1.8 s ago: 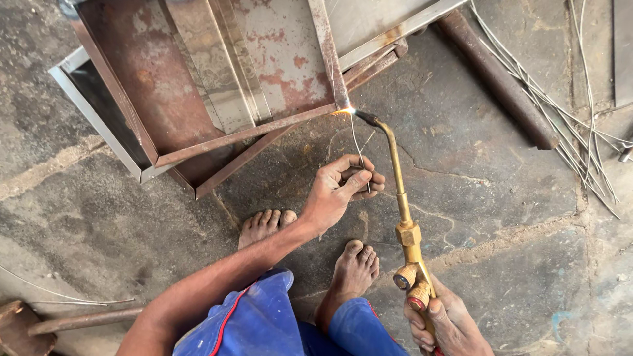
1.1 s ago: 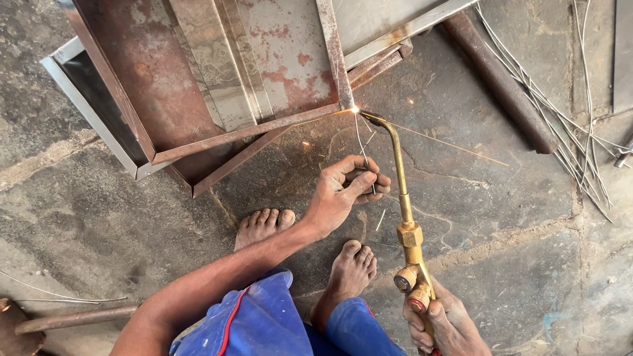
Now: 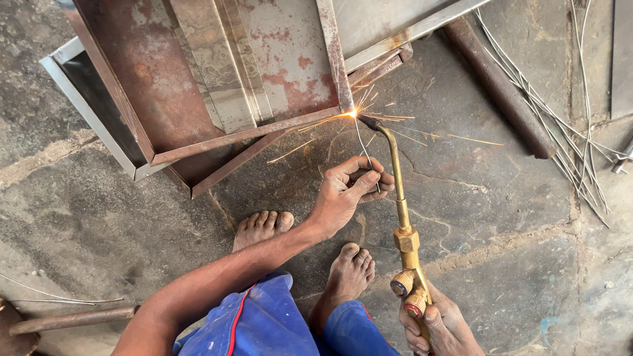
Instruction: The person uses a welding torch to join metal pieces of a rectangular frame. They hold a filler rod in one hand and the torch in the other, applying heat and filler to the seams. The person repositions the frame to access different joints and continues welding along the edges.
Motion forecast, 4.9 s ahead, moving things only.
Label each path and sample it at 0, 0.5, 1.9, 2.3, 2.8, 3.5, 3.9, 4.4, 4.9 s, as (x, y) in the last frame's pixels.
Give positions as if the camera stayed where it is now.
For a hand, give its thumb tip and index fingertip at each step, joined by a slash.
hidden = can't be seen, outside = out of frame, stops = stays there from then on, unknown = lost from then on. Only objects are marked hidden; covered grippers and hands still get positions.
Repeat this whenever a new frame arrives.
brass welding torch: (405, 234) (406, 235) (402, 233) (400, 231) (398, 231) (395, 231) (396, 230) (475, 265) (368, 231)
thin metal filler rod: (365, 153) (365, 153) (364, 153) (363, 151) (360, 151) (360, 149) (360, 149) (319, 186) (324, 171)
left hand: (374, 175)/(382, 171) (374, 175)/(381, 170) (372, 171)/(380, 167) (371, 169)/(378, 166) (368, 169)/(376, 167) (368, 165)/(375, 163) (367, 166)/(373, 163) (300, 216)/(314, 211) (295, 217)/(322, 199)
right hand: (434, 297)/(401, 284) (436, 299)/(402, 287) (432, 297)/(396, 285) (429, 295)/(396, 280) (427, 291)/(396, 275) (425, 293)/(392, 280) (425, 293)/(393, 281) (450, 310)/(426, 302) (390, 311)/(357, 279)

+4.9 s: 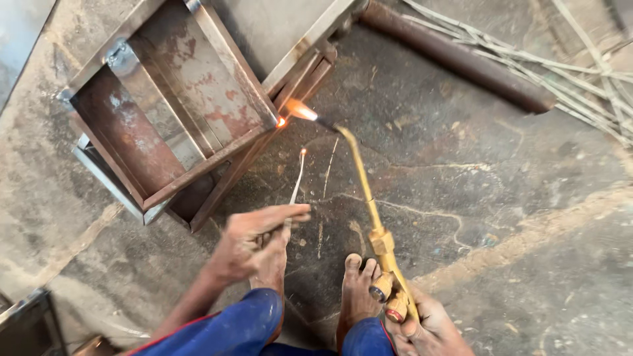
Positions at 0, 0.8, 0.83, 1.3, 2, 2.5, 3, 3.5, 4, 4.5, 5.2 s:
brass welding torch: (381, 238) (416, 247) (419, 248) (403, 252) (386, 244) (426, 261) (378, 248) (367, 231) (419, 247) (393, 227) (383, 230)
thin metal filler rod: (298, 185) (328, 161) (328, 162) (327, 166) (325, 165) (319, 165) (309, 170) (315, 168) (320, 194) (256, 217) (208, 232)
left hand: (280, 234)/(299, 212) (334, 174)/(342, 172) (334, 175)/(342, 173) (332, 176)/(340, 174) (332, 177)/(340, 175) (326, 179)/(335, 177) (316, 182)/(325, 179) (322, 181)/(331, 178) (323, 214)/(322, 206) (238, 245)/(255, 231) (205, 241)/(207, 229)
right hand: (413, 325)/(382, 292) (446, 323)/(424, 293) (446, 319)/(425, 293) (442, 336)/(415, 295) (418, 326)/(403, 288) (435, 339)/(433, 299) (411, 327)/(392, 295) (396, 305)/(379, 282) (440, 338)/(414, 298) (415, 308)/(411, 302) (398, 304)/(388, 296)

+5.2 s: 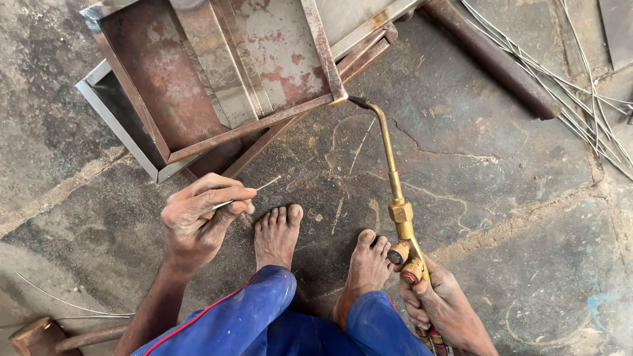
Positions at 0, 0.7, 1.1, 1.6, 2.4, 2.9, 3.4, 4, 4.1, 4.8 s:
brass welding torch: (400, 209) (395, 205) (396, 207) (393, 201) (399, 205) (414, 219) (412, 217) (410, 216) (429, 218) (413, 226)
thin metal filler rod: (249, 193) (256, 193) (258, 193) (258, 184) (260, 168) (306, 126) (310, 125) (324, 136) (313, 163) (333, 147)
left hand: (245, 202)/(249, 189) (252, 201)/(253, 188) (255, 200)/(254, 189) (249, 196)/(251, 182) (245, 182)/(252, 172) (285, 142)/(293, 124) (296, 144)/(302, 125) (310, 166)/(315, 150) (304, 195)/(312, 177) (327, 173)/(336, 163)
right hand: (416, 273)/(396, 270) (415, 269)/(392, 267) (413, 270)/(393, 269) (412, 265)/(392, 265) (415, 271)/(396, 271) (443, 290)/(401, 279) (438, 285)/(400, 277) (438, 286)/(402, 275) (448, 288)/(414, 276) (433, 292)/(399, 281)

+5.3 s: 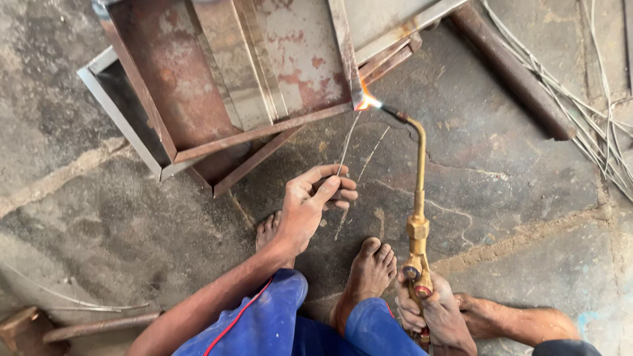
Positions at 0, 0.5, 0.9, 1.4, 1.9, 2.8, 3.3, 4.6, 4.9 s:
brass welding torch: (417, 224) (412, 227) (418, 237) (416, 228) (455, 229) (459, 227) (459, 232) (438, 224) (447, 228)
thin metal filler rod: (344, 150) (350, 151) (351, 150) (351, 151) (358, 151) (358, 150) (357, 151) (328, 128) (336, 145)
left hand: (335, 177)/(345, 168) (339, 180)/(350, 171) (340, 176)/(351, 168) (339, 180)/(352, 172) (347, 179)/(358, 177) (345, 182)/(357, 182) (346, 177)/(358, 177) (303, 153)/(320, 153) (313, 174)/(325, 167)
right hand: (426, 290)/(400, 280) (413, 288)/(396, 282) (436, 305)/(400, 292) (426, 290)/(402, 283) (478, 304)/(455, 312) (512, 304)/(464, 309) (504, 311)/(459, 312) (477, 296)/(437, 297) (471, 296)/(435, 298)

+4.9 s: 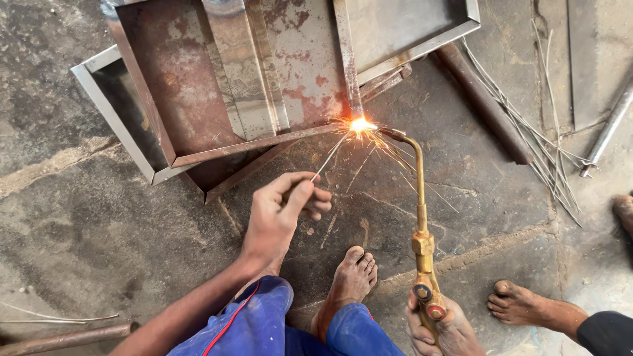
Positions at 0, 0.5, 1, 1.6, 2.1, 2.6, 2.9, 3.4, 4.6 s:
brass welding torch: (422, 239) (412, 228) (415, 230) (411, 230) (445, 245) (409, 239) (420, 246) (464, 244) (478, 223)
thin metal filler rod: (328, 158) (303, 162) (291, 156) (275, 153) (343, 175) (332, 152) (338, 150) (338, 169) hidden
left hand: (306, 185)/(317, 178) (279, 201)/(288, 188) (271, 200)/(275, 179) (255, 207)/(261, 187) (311, 183)/(317, 178) (316, 175)/(313, 163) (322, 176)/(318, 165) (305, 190)/(304, 183) (296, 235)/(296, 255)
right hand: (443, 302)/(410, 305) (431, 288)/(406, 295) (441, 292)/(410, 297) (437, 293)/(402, 295) (451, 309)/(418, 304) (437, 303)/(400, 302) (442, 308)/(405, 307) (472, 297)/(439, 299) (488, 296)/(435, 274)

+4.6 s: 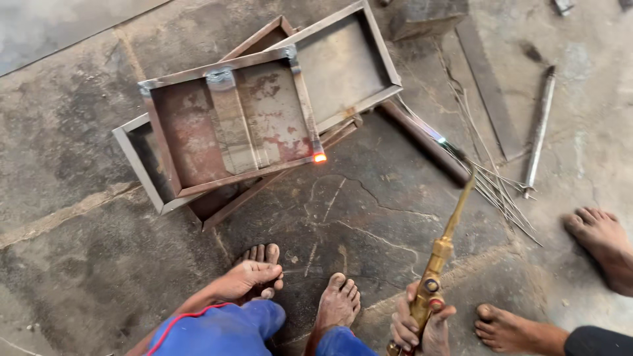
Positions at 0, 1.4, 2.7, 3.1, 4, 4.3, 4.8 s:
brass welding torch: (442, 245) (369, 252) (365, 248) (364, 247) (415, 256) (450, 271) (499, 259)
thin metal filler rod: hidden (331, 186) (330, 187) (329, 186) (306, 193) (311, 193) (448, 236)
left hand: (282, 265)/(282, 284) (335, 211)/(340, 213) (334, 212)/(337, 215) (331, 213)/(336, 216) (289, 218)/(288, 212) (289, 219)/(291, 213) (401, 267)/(430, 259)
right hand: (459, 312)/(412, 298) (392, 310)/(366, 310) (387, 301)/(363, 305) (385, 301)/(362, 304) (438, 313)/(404, 319) (461, 332)/(415, 323) (506, 336)/(454, 314)

